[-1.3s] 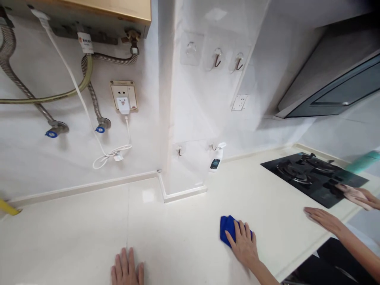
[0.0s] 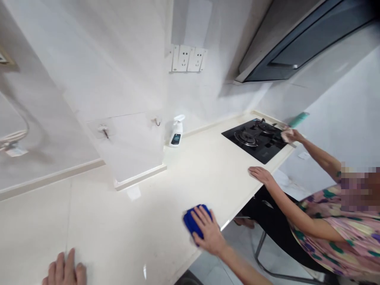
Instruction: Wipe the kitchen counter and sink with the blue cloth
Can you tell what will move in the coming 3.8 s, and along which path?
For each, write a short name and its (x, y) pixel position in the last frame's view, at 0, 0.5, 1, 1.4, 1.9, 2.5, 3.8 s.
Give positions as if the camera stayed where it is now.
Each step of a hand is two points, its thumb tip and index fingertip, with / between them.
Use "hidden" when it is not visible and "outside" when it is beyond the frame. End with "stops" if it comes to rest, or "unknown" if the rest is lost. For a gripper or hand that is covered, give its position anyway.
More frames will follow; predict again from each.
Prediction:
blue cloth: (198, 222) (204, 222) (169, 252) (207, 226) (124, 274) (193, 250) outside
right hand: (194, 233)/(191, 213) (196, 225)/(199, 208) (165, 275)/(159, 242) (199, 233)/(200, 214) outside/(112, 270) (195, 269)/(185, 245) outside/(85, 277)

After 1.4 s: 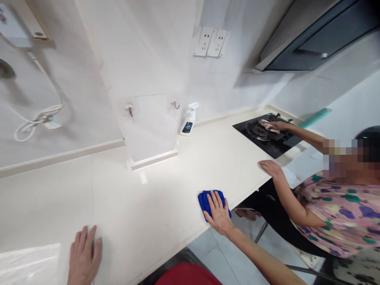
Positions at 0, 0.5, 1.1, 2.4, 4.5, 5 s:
blue cloth: (214, 206) (141, 233) (200, 223) (113, 240) (117, 166) (116, 157)
left hand: (97, 241)/(95, 229) (94, 281)/(85, 262) (97, 275)/(86, 260) outside (125, 162)/(124, 155) (124, 152)/(123, 147)
right hand: (206, 211)/(207, 195) (134, 261)/(131, 230) (201, 238)/(193, 219) (114, 247)/(109, 233) unknown

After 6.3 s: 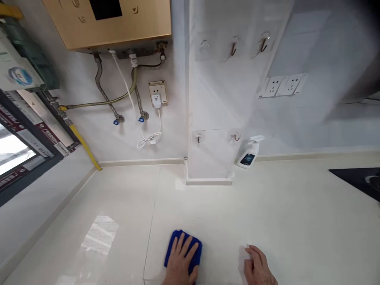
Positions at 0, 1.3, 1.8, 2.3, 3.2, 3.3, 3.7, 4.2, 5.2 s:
blue cloth: (183, 252) hidden (138, 234) (163, 241) (165, 240) (167, 241) (166, 238) (166, 239) (174, 181)
right hand: (250, 260)/(247, 251) (250, 256)/(246, 246) (241, 256)/(239, 250) (171, 250)/(164, 234) (178, 255)/(171, 239) (184, 250)/(178, 237) (196, 238)/(192, 232) (237, 249)/(234, 237) unknown

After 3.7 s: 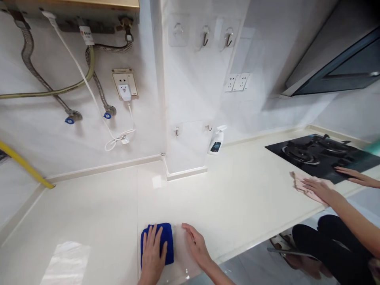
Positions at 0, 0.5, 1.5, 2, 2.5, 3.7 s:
blue cloth: (157, 245) (157, 246) (155, 182) (155, 168) (155, 181) (111, 278)
left hand: (161, 242)/(160, 228) (169, 245)/(164, 227) (162, 179)/(160, 173) (162, 164)/(160, 160) (163, 179)/(162, 173) (126, 266)/(122, 249)
right hand: (187, 232)/(182, 228) (221, 228)/(217, 218) unknown

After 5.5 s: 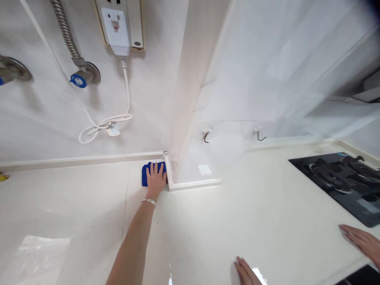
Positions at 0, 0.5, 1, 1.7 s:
blue cloth: (154, 174) (157, 211) outside outside
left hand: (165, 173)/(163, 164) (169, 211)/(168, 197) outside/(216, 283) (93, 281)/(79, 263)

